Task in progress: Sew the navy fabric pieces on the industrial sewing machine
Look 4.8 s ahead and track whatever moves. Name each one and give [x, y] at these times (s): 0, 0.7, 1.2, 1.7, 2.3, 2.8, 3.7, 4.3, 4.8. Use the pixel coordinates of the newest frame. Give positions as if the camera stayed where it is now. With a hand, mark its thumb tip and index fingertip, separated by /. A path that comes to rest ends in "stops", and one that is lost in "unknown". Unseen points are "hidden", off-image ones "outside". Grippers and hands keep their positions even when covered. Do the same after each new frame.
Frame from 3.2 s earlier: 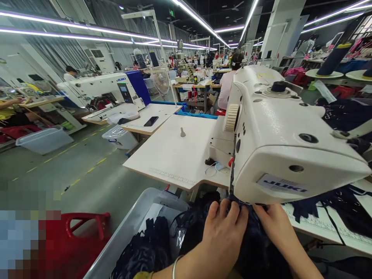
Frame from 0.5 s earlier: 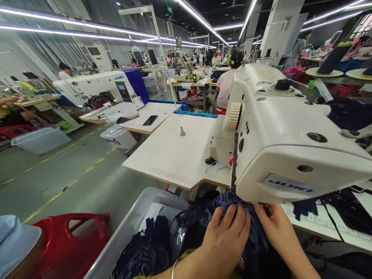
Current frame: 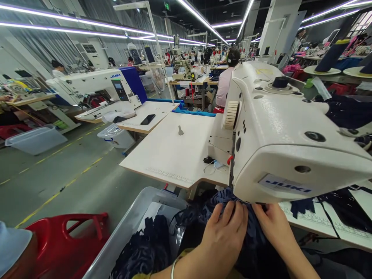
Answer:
navy patterned garment: [251, 236] [247, 231] [247, 232] [249, 232] [258, 250] [241, 238] [236, 233] [238, 234] [243, 238]
thin navy strap: hidden hidden hidden hidden hidden [320, 208] [251, 210] [247, 207] [247, 207]
left hand: [241, 225]/[246, 208] [239, 222]/[244, 206] [240, 221]/[244, 206] [241, 225]/[245, 208] [259, 257]/[249, 258] [242, 213]/[244, 207] [242, 226]/[249, 221] [244, 224]/[253, 222] [245, 227]/[254, 222]
right hand: [253, 200]/[250, 196] [252, 199]/[249, 195] [251, 197]/[249, 191] [253, 203]/[242, 204] [275, 252]/[268, 254] [320, 199]/[328, 208] [250, 204]/[255, 209] [251, 202]/[250, 205] [251, 203]/[247, 197]

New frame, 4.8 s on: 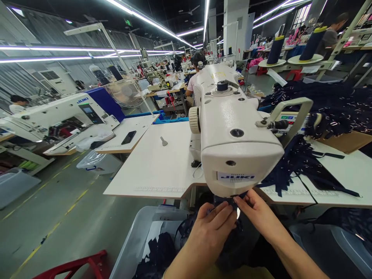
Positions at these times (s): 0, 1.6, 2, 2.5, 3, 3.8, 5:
navy patterned garment: [232, 234] [242, 230] [243, 230] [242, 230] [235, 233] [226, 240] [241, 229]
left hand: [232, 222]/[239, 215] [236, 217]/[233, 201] [237, 216]/[233, 200] [237, 218]/[234, 201] [231, 218]/[234, 204] [225, 216]/[233, 206] [233, 217]/[233, 201]
right hand: [236, 197]/[233, 192] [227, 183]/[224, 182] [227, 185]/[225, 184] [225, 185]/[224, 184] [234, 187]/[227, 182] [234, 188]/[229, 181] [228, 178]/[226, 172]

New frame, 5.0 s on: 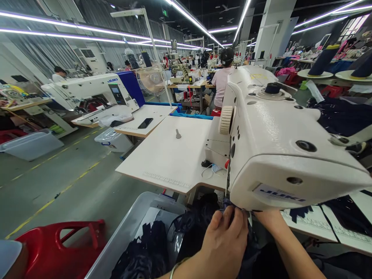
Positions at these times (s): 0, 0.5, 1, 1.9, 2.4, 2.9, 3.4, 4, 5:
navy patterned garment: [249, 244] [249, 244] [248, 247] [253, 246] [251, 245] [249, 255] [253, 266] [245, 249] [250, 247]
left hand: [243, 229]/[245, 212] [246, 230]/[244, 212] [248, 241]/[244, 217] [248, 232]/[247, 213] [246, 233]/[246, 213] [248, 239]/[250, 217] outside [238, 241]/[248, 227] [244, 231]/[247, 215]

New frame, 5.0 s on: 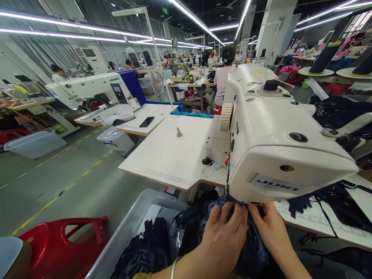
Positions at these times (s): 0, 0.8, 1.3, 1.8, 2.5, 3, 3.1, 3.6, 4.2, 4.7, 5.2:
navy patterned garment: [249, 239] [251, 233] [214, 222] [206, 204] [204, 205] [201, 208] [201, 209] [200, 213] stops
left hand: [243, 224]/[245, 209] [266, 263]/[253, 215] [193, 210]/[205, 192] [228, 228]/[240, 216] [229, 224]/[240, 213] [230, 223]/[241, 213] [230, 223]/[240, 213] [232, 221]/[241, 210] [234, 223]/[241, 209] [234, 223]/[241, 209] [230, 223]/[237, 208]
right hand: [249, 202]/[249, 200] [311, 235]/[324, 255] [263, 214]/[264, 210] [251, 210]/[249, 208] [250, 209]/[240, 200] [249, 208]/[241, 201] [249, 207]/[243, 207] [249, 204]/[244, 209] [249, 203]/[245, 210] [249, 204]/[246, 212] [249, 205]/[248, 213]

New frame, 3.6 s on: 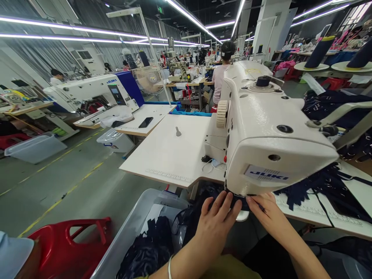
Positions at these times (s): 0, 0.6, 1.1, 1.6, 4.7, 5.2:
thin navy strap: hidden hidden hidden hidden [196, 196] [177, 189]
left hand: [231, 215]/[240, 204] [233, 216]/[240, 202] [233, 216]/[240, 203] [229, 216]/[235, 202] [162, 190]/[168, 183] [147, 179]/[149, 174]

